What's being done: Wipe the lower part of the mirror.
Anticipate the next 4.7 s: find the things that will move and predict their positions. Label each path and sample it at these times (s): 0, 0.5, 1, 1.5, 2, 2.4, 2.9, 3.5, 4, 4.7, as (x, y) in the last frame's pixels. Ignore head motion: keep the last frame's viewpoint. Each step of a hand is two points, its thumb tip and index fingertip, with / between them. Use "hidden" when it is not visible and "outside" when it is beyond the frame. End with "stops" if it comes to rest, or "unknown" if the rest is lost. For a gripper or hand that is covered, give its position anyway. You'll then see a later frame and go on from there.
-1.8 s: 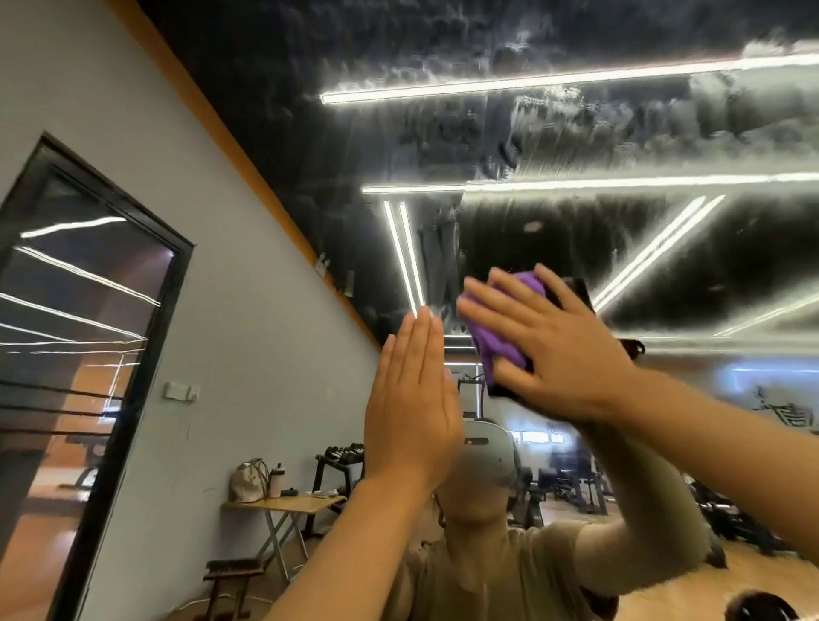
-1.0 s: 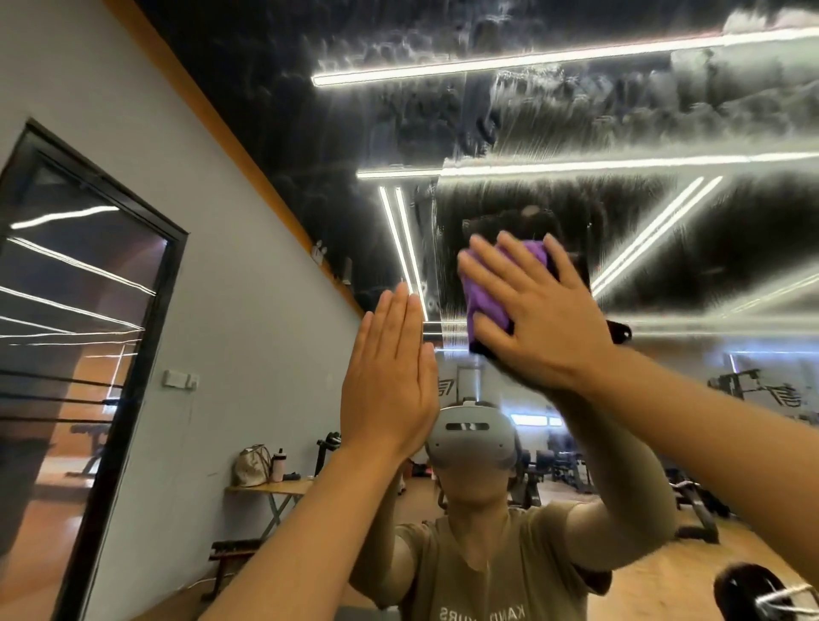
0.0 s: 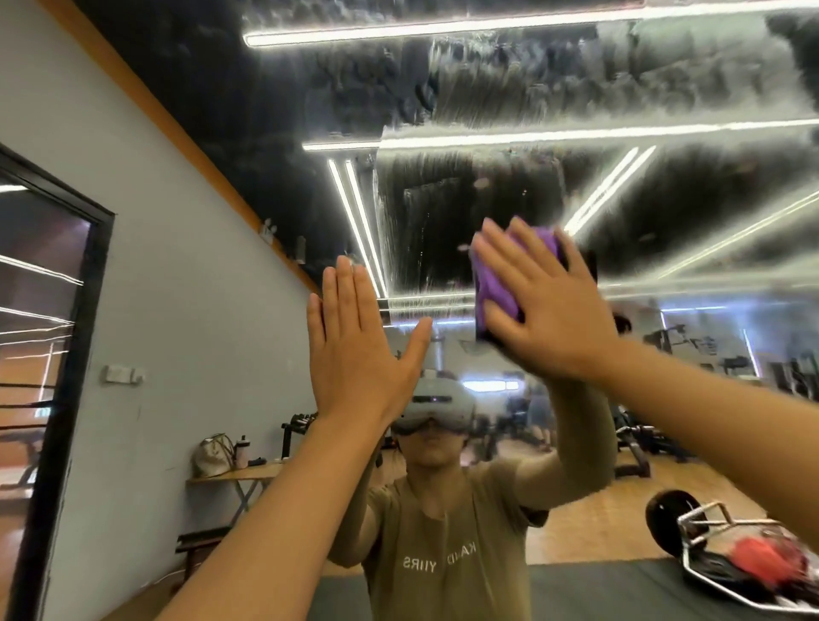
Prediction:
purple cleaning cloth: (518, 282) (552, 413) (569, 253) (648, 498) (645, 230) (732, 486) (698, 257) (811, 508) (770, 297) outside
left hand: (424, 317)/(349, 256) (453, 343)/(416, 291) (460, 347)/(416, 291) (461, 351)/(451, 299) (536, 353)/(461, 294) (551, 359)/(512, 300) (562, 366)/(528, 310) (564, 365)/(535, 308) (607, 362)/(582, 305) (603, 367)/(578, 308)
right hand: (483, 302)/(478, 239) (527, 447)/(502, 369) (533, 263)/(536, 202) (653, 553)/(580, 477) (612, 237)/(608, 178) (700, 521)/(670, 434) (670, 270)/(651, 207) (766, 539)/(740, 445) (732, 315)/(713, 254) outside/(806, 454)

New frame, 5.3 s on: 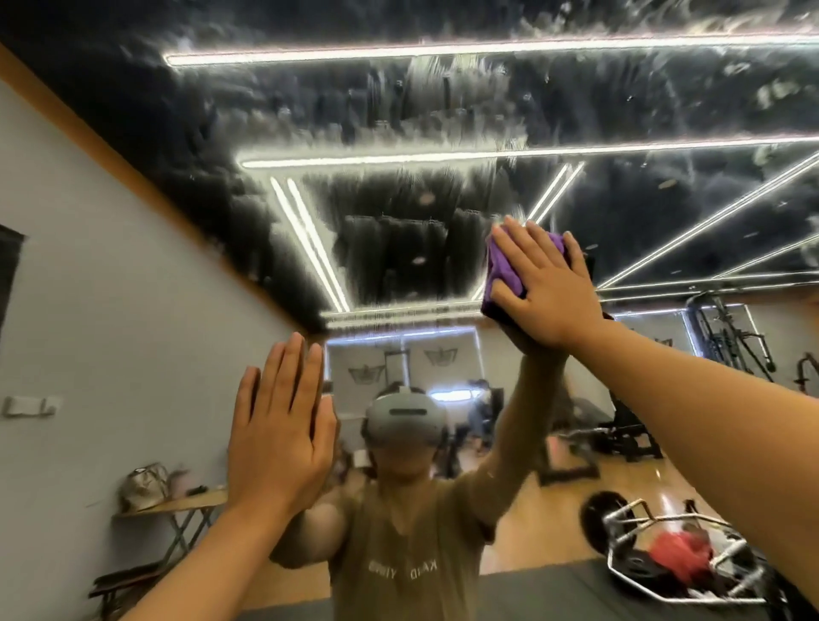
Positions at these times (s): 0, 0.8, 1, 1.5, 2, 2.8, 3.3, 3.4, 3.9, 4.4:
purple cleaning cloth: (527, 274) (567, 385) (543, 317) (597, 519) (561, 371) (612, 607) (543, 409) (544, 485) (540, 578) (489, 456)
right hand: (495, 275)/(495, 222) (532, 403)/(527, 339) (511, 326)/(508, 271) (564, 545)/(555, 459) (528, 388)/(520, 326) outside/(554, 545) (497, 424)/(506, 358) (497, 505)/(504, 432) (498, 610)/(483, 527) (440, 468)/(459, 399)

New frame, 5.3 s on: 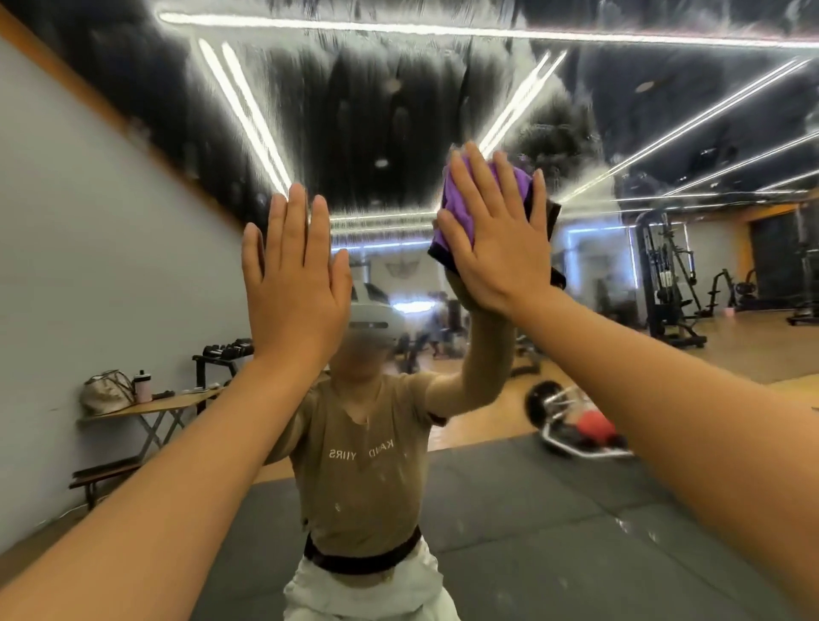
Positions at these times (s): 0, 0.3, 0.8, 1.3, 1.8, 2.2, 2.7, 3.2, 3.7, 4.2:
purple cleaning cloth: (486, 213) (476, 478) (444, 319) (413, 409) (379, 386) (368, 272) (354, 510) (327, 255) (289, 538) (302, 244)
left hand: (340, 248)/(312, 191) (336, 263)/(316, 206) (303, 358)/(286, 292) (296, 362)/(281, 298) (258, 399)/(247, 331) (246, 404)/(240, 340) (210, 408)/(198, 338) (183, 419)/(166, 353) (171, 423)/(163, 359) (165, 424)/(161, 360)
right hand: (444, 211)/(459, 156) (438, 503)/(432, 437) (419, 340)/(398, 286) (366, 442)/(369, 370) (349, 425)/(330, 359) (318, 278)/(334, 211) (342, 550)/(304, 497) (277, 258)/(298, 197) (291, 575)/(237, 533) (253, 252)/(267, 190)

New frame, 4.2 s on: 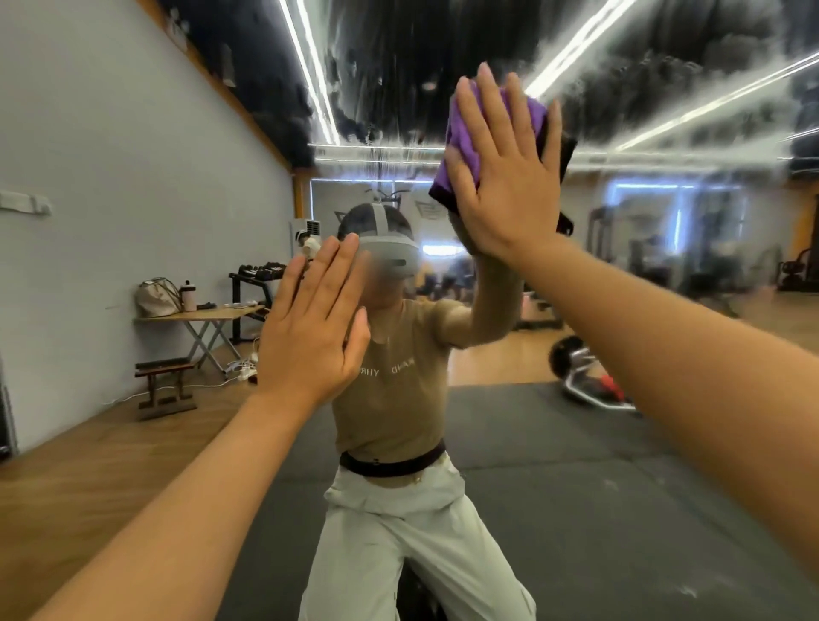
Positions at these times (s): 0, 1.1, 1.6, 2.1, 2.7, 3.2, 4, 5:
purple cleaning cloth: (491, 147) (414, 117) (404, 291) (355, 237) (376, 397) (374, 410) (445, 296) (461, 328)
left hand: (356, 303)/(355, 246) (338, 298)/(318, 239) (272, 314)/(269, 254) (264, 320)/(265, 260) (290, 338)/(261, 271) (275, 377)/(250, 317) (288, 452)/(255, 394) (326, 449)/(257, 407)
right hand: (449, 150)/(463, 87) (369, 137)/(365, 68) (405, 329)/(350, 291) (320, 269)/(312, 196) (363, 437)/(322, 382) (331, 435)/(336, 368) (402, 302)/(420, 240) (424, 333)/(444, 279)

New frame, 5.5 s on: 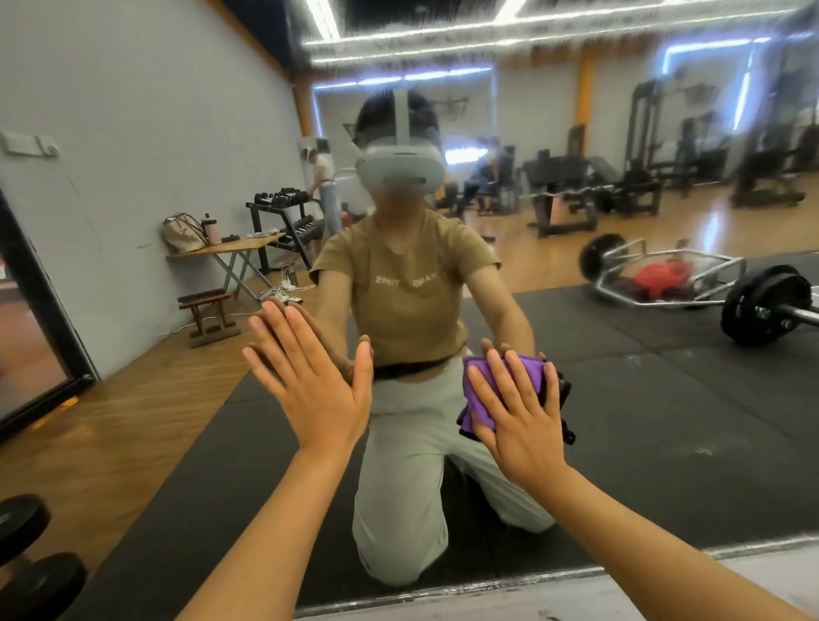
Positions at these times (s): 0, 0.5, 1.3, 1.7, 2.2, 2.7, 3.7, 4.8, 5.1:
purple cleaning cloth: (504, 397) (512, 218) (528, 227) (561, 412) (578, 220) (607, 403) (658, 382) (677, 392) (714, 195)
left hand: (357, 332)/(278, 308) (356, 335)/(280, 308) (377, 338)/(293, 308) (405, 337)/(295, 309) (405, 339)/(294, 310) (410, 324)/(295, 314) (406, 324)/(294, 317) (404, 330)/(318, 304) (405, 328)/(318, 304)
right hand: (471, 401)/(472, 355) (475, 223)/(498, 165) (491, 245)/(491, 180) (526, 430)/(520, 383) (538, 231)/(552, 165) (564, 417)/(576, 363) (617, 391)/(638, 337) (637, 406)/(639, 355) (669, 213)/(689, 140)

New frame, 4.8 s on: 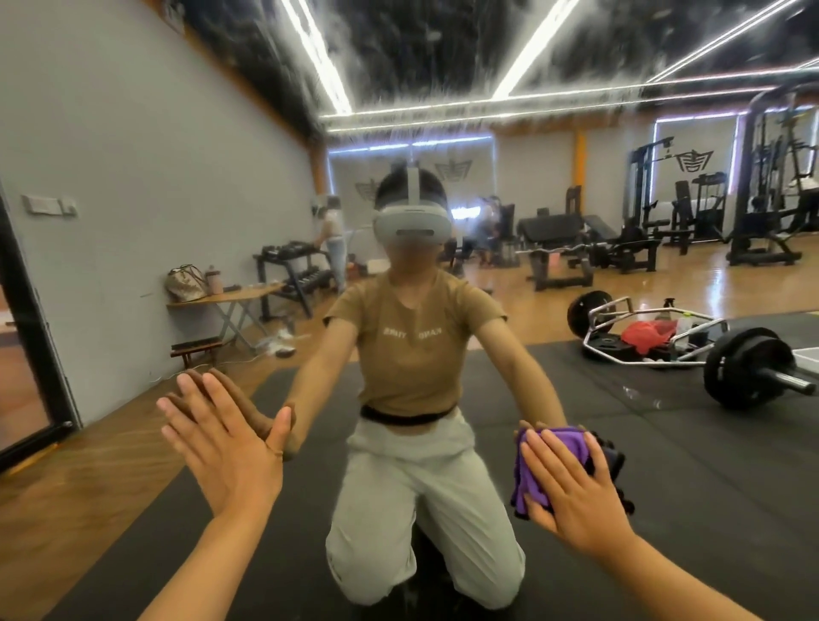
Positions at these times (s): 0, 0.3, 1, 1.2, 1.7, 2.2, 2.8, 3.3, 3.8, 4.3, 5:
purple cleaning cloth: (555, 470) (550, 287) (584, 473) (588, 472) (594, 347) (592, 462) (578, 413) (588, 560) (601, 442) (596, 598) (598, 590)
left hand: (283, 401)/(205, 375) (284, 400)/(205, 375) (287, 400)/(209, 377) (286, 399)/(209, 377) (288, 400)/(207, 377) (286, 401)/(205, 377) (311, 432)/(259, 389) (398, 502)/(359, 452) (410, 524)/(361, 473) (409, 514)/(363, 473) (412, 511)/(367, 471)
right hand: (523, 483)/(519, 430) (516, 301)/(524, 239) (553, 481)/(559, 428) (559, 477)/(561, 425) (565, 356)/(591, 301) (558, 471)/(565, 417) (545, 429)/(554, 377) (564, 579)/(548, 534) (568, 452)/(588, 408) (568, 609)/(570, 560) (573, 598)/(593, 553)

